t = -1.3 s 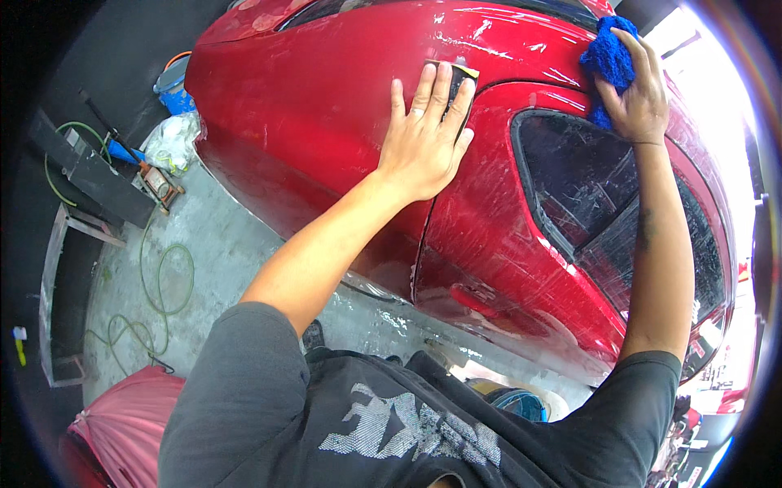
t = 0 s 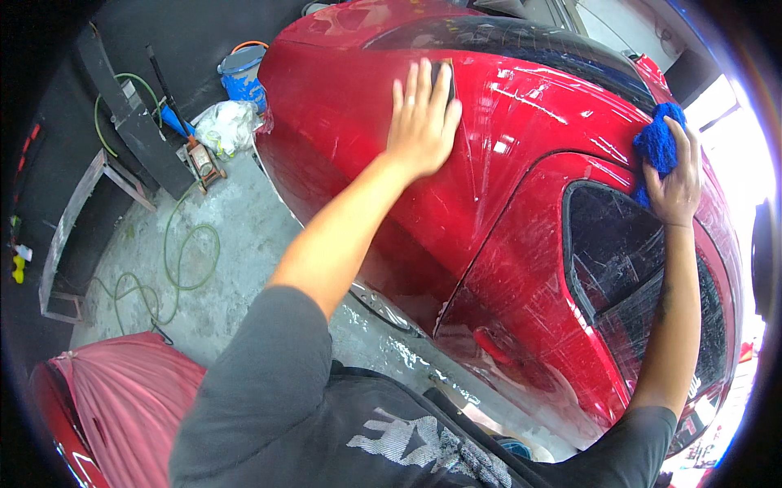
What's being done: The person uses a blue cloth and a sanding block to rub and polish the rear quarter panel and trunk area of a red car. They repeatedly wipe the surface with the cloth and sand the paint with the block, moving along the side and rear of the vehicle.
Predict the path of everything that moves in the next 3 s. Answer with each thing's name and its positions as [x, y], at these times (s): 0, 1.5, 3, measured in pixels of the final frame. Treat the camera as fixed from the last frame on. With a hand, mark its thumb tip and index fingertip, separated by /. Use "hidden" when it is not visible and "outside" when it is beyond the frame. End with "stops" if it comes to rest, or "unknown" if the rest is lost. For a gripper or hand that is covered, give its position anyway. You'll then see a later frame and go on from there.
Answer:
blue cloth: [657, 146] [559, 90] [534, 87]
black and yellow sanding block: [439, 84] [429, 75] [448, 238]
left hand: [457, 107]/[442, 65] [450, 84]/[430, 53] [475, 253]/[441, 219]
right hand: [654, 151]/[670, 115] [551, 94]/[558, 54] [529, 87]/[531, 50]

